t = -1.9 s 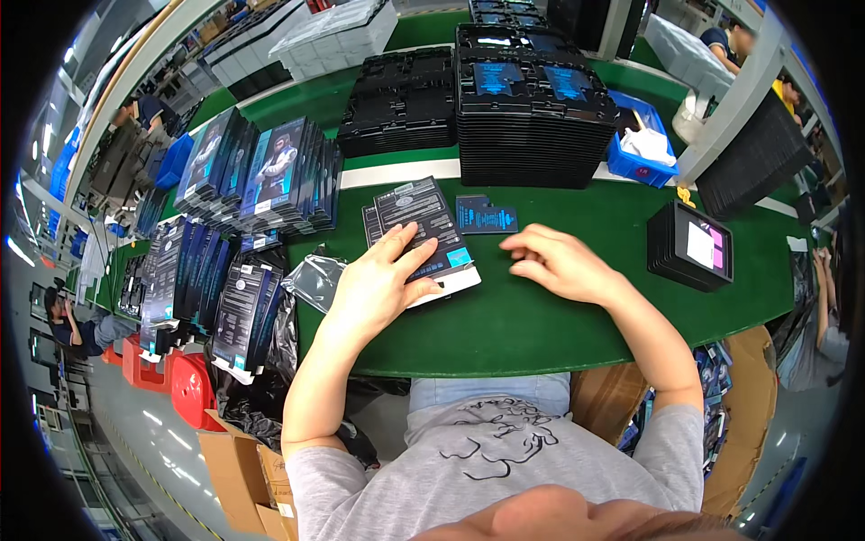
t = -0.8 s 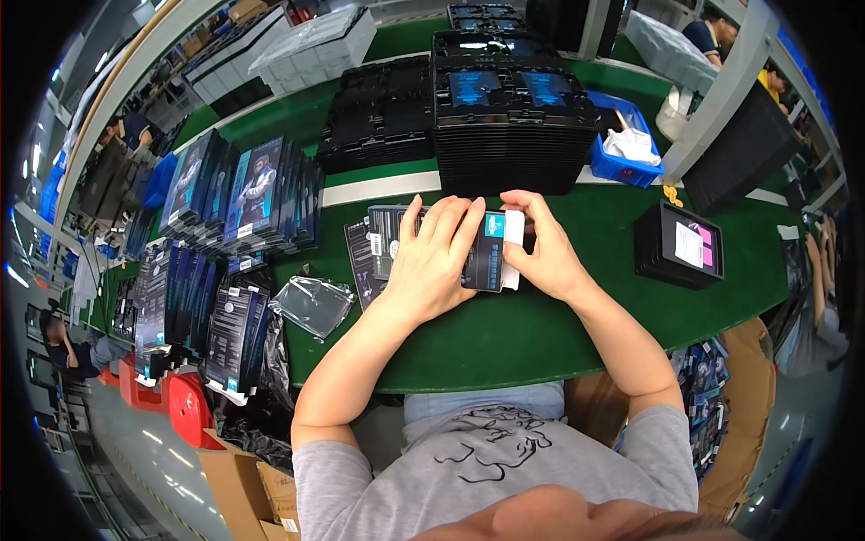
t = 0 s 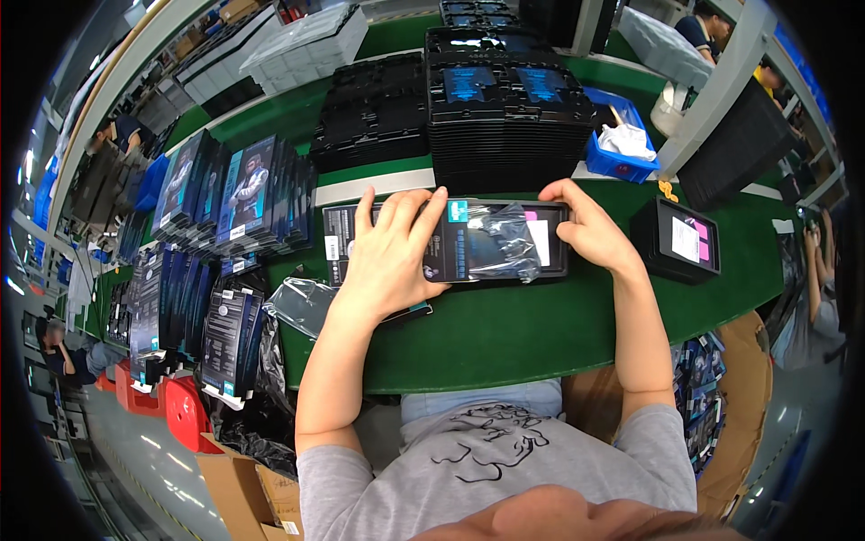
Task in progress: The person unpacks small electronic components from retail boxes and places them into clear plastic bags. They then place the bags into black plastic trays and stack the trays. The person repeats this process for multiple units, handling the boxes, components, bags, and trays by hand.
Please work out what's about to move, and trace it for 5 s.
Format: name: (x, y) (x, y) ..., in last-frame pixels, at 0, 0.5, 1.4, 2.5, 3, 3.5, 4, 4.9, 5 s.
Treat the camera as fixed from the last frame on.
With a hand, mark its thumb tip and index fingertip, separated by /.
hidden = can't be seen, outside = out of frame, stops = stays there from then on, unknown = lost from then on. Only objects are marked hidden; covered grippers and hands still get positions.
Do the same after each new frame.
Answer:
dark printed retail box: (395, 243) (383, 225) hidden hidden hidden hidden hidden hidden hidden
small black insert tray with pink piece and white slip: (500, 241) (534, 282) (524, 294) stops
clear antistatic bag: (500, 241) (529, 280) (528, 286) (517, 233) (472, 234) (477, 264) (470, 270) (470, 283) (470, 283)
flat blue electronic component: hidden hidden (519, 293) (501, 248) (461, 237) (475, 266) (469, 275) (468, 287) (468, 288)
left hand: (444, 275)/(441, 192) (421, 270)/(405, 171) (482, 268)/(490, 237) (465, 234)/(455, 221) (423, 207)/(427, 216) (449, 220)/(451, 225) (451, 227)/(453, 235) (456, 230)/(457, 243) (456, 230)/(457, 243)
right hand: (567, 230)/(543, 197) (561, 234)/(549, 229) (588, 293)/(559, 228) (565, 198)/(567, 209) (519, 216)/(533, 175) (464, 246)/(469, 226) (456, 253)/(465, 238) (462, 257)/(474, 258) (462, 257)/(475, 257)

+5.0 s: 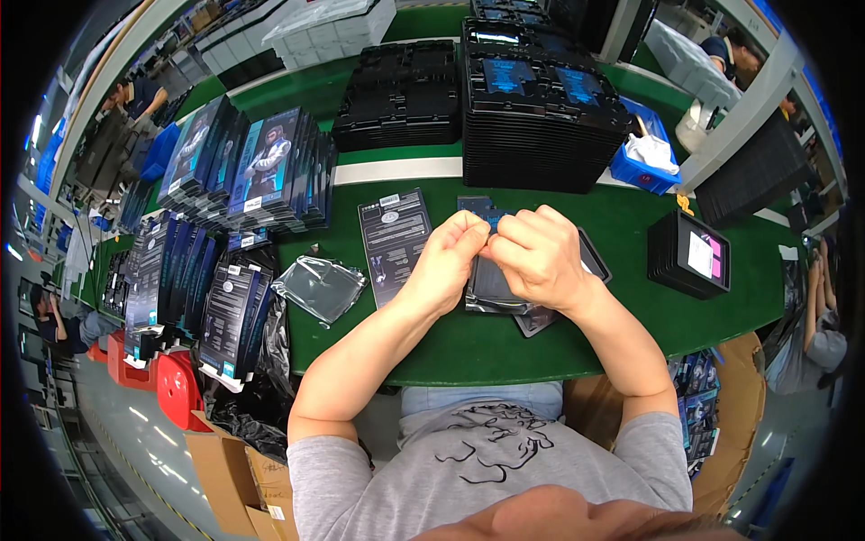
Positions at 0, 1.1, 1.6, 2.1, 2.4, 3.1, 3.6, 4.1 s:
small black insert tray with pink piece and white slip: (543, 314) (543, 314) (543, 314) (555, 290) (680, 253) (705, 247) stops
clear antistatic bag: (496, 277) (503, 280) (513, 238) (457, 216) (446, 217) (461, 229) (495, 242) (508, 240)
flat blue electronic component: (493, 281) (500, 284) (513, 241) (454, 215) (443, 216) (460, 231) (492, 241) hidden
left hand: (485, 222)/(485, 235) (488, 225)/(487, 239) (480, 207)/(490, 203) (428, 187)/(434, 185) (429, 196)/(426, 183) (448, 209)/(441, 194) (482, 224)/(486, 207) (508, 214)/(493, 210)
right hand: (491, 249)/(504, 251) (501, 251)/(503, 254) (523, 190)/(530, 199) (542, 261)/(541, 252) (676, 217)/(678, 210) (705, 223)/(705, 218) (707, 206)/(709, 189) (521, 209)/(522, 209)

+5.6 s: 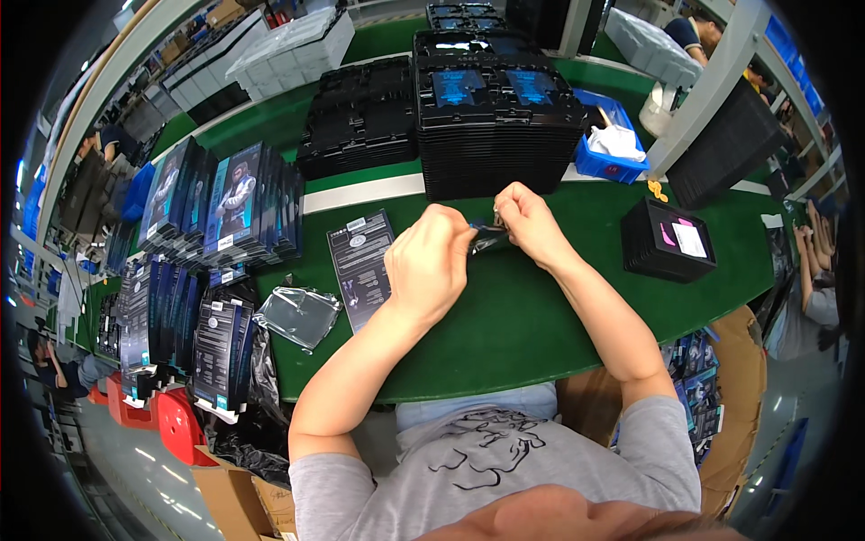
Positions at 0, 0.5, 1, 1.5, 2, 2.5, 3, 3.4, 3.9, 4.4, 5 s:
clear antistatic bag: (484, 238) (463, 237) (463, 242) (465, 251) (478, 242) (474, 244) (473, 257) (461, 255) (487, 268) (496, 279) (507, 295)
flat blue electronic component: hidden (460, 238) (463, 243) (466, 247) (478, 236) (478, 237) (496, 219) (519, 188) (466, 17) (456, 46) (453, 46)
left hand: (470, 228)/(460, 232) (439, 208)/(426, 208) (452, 220)/(433, 205) (466, 224)/(469, 218) (479, 225)/(487, 215) (473, 243)/(462, 236) (473, 250)/(460, 250) (459, 244)/(448, 236) (480, 262)/(467, 257) (493, 272)/(480, 268) (506, 281)/(490, 276)
right hand: (498, 196)/(499, 208) (556, 167)/(551, 174) (496, 230)/(486, 204) (492, 248)/(502, 234) (491, 223)/(510, 216) (501, 222)/(505, 216) (518, 208)/(521, 205) (546, 171)/(547, 171) outside (466, 30)/(464, 24) (461, 38)/(462, 33)

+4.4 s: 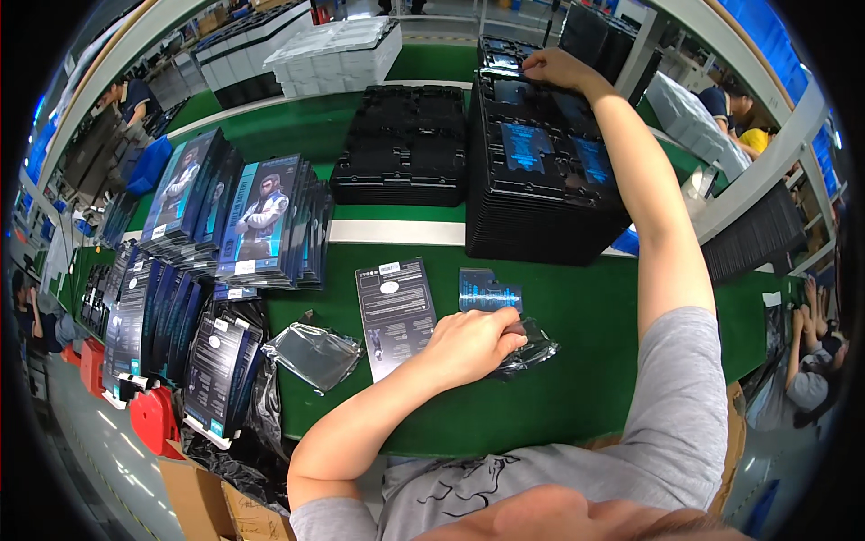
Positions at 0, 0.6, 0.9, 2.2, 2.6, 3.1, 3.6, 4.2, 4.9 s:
clear antistatic bag: (523, 346) (532, 363) (529, 362) (516, 387) (507, 386) (507, 385) (505, 380) (509, 382) (521, 370)
flat blue electronic component: (511, 89) (510, 90) (509, 90) (571, 105) (571, 105) (571, 105) hidden hidden hidden
large black molded tray: (403, 133) (403, 133) (403, 133) (407, 128) (397, 127) (406, 81) (547, 148) (539, 134) (539, 134)
left hand: (522, 340)/(508, 333) (534, 351)/(516, 342) (530, 350)/(512, 342) (521, 380)/(507, 367) (515, 379)/(501, 365) (511, 375)/(497, 361) (507, 370)/(496, 358) (511, 371)/(498, 361) (516, 357)/(506, 350)
right hand: (523, 74)/(521, 66) (518, 83)/(519, 76) (513, 76)/(525, 85) (401, 198)/(401, 161) (391, 181)/(395, 167) (409, 129)/(415, 100) (566, 205)/(566, 176) (628, 193)/(620, 183) (639, 177)/(636, 159)

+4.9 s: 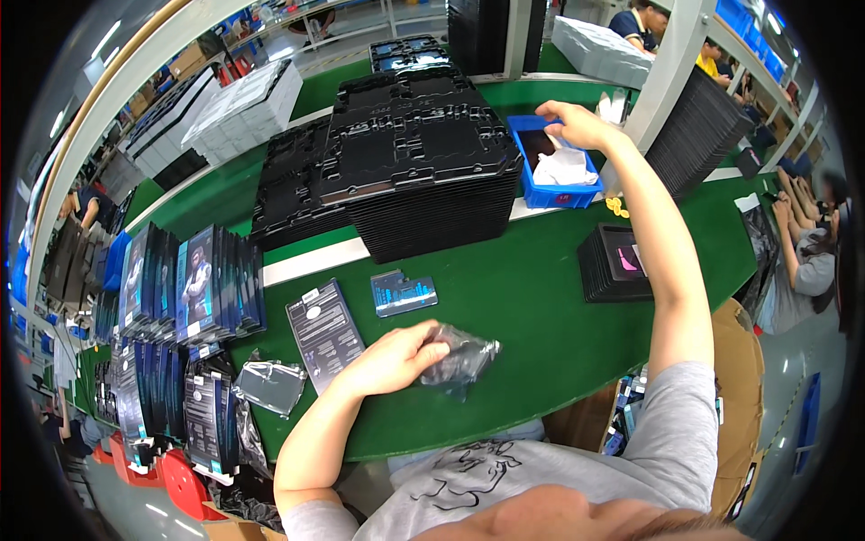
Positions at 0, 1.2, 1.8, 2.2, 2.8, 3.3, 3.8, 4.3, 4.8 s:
clear antistatic bag: (457, 358) (196, 433) (270, 517) hidden hidden hidden hidden hidden hidden
flat blue electronic component: (403, 293) (411, 283) (419, 276) (407, 284) (446, 121) (468, 126) stops
dark printed retail box: (327, 334) (327, 334) (327, 334) (327, 334) (327, 334) (327, 334) (341, 336) (366, 342) (379, 309)
left hand: (445, 348)/(439, 342) (171, 443)/(154, 428) (263, 512)/(259, 518) (212, 492)/(208, 491) (177, 478)/(175, 474) (316, 325)/(305, 312) (351, 296)/(318, 270) (356, 300)/(338, 280) (369, 315)/(342, 274)
right hand: (546, 128)/(538, 111) (437, 302)/(425, 270) (447, 289)/(440, 273) (439, 298)/(443, 271) (446, 136)/(468, 126) (477, 170)/(479, 142) (481, 168)/(478, 142) (434, 323)/(426, 311) (452, 301)/(447, 304)

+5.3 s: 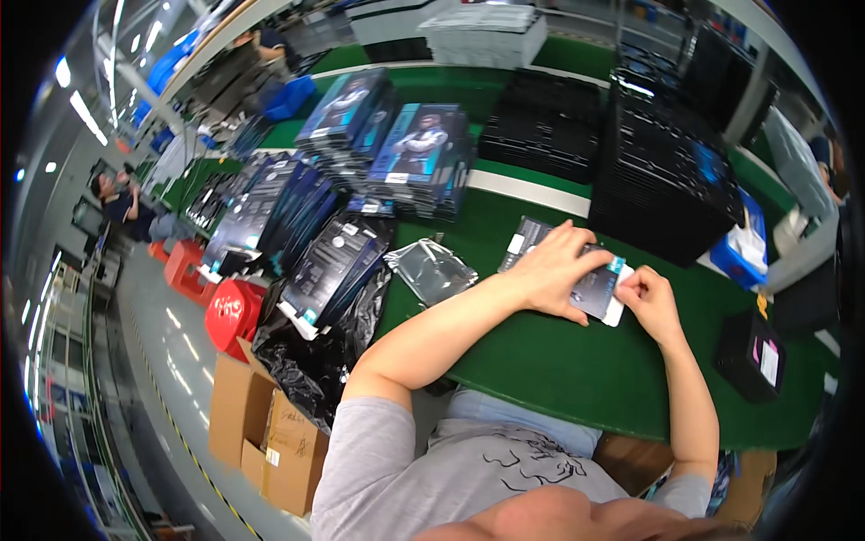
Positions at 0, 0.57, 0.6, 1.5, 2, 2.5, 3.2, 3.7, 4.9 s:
dark printed retail box: (565, 268) (569, 268) (569, 268) (532, 241) (540, 233) (554, 228) (572, 239) (833, 333) hidden
small black insert tray with pink piece and white slip: hidden hidden hidden (615, 269) (621, 283) (619, 290) (619, 290) (619, 290) (611, 278)
clear antistatic bag with blue component: hidden hidden hidden (620, 267) (624, 277) (634, 265) (646, 291) (646, 291) (578, 224)
left hand: (579, 319)/(608, 256) (586, 319)/(613, 269) (587, 319)/(613, 269) (556, 284)/(580, 230) (561, 274)/(579, 210) (570, 275)/(587, 204) (576, 289)/(602, 224) (590, 260)/(581, 227) (540, 202)/(554, 193)
right hand: (618, 290)/(624, 291) (626, 290)/(632, 288) (626, 290)/(632, 288) (664, 286)/(672, 265) (663, 292)/(662, 255) (662, 279)/(664, 273) (645, 292)/(642, 264) (775, 357)/(794, 269) (614, 301)/(627, 261)

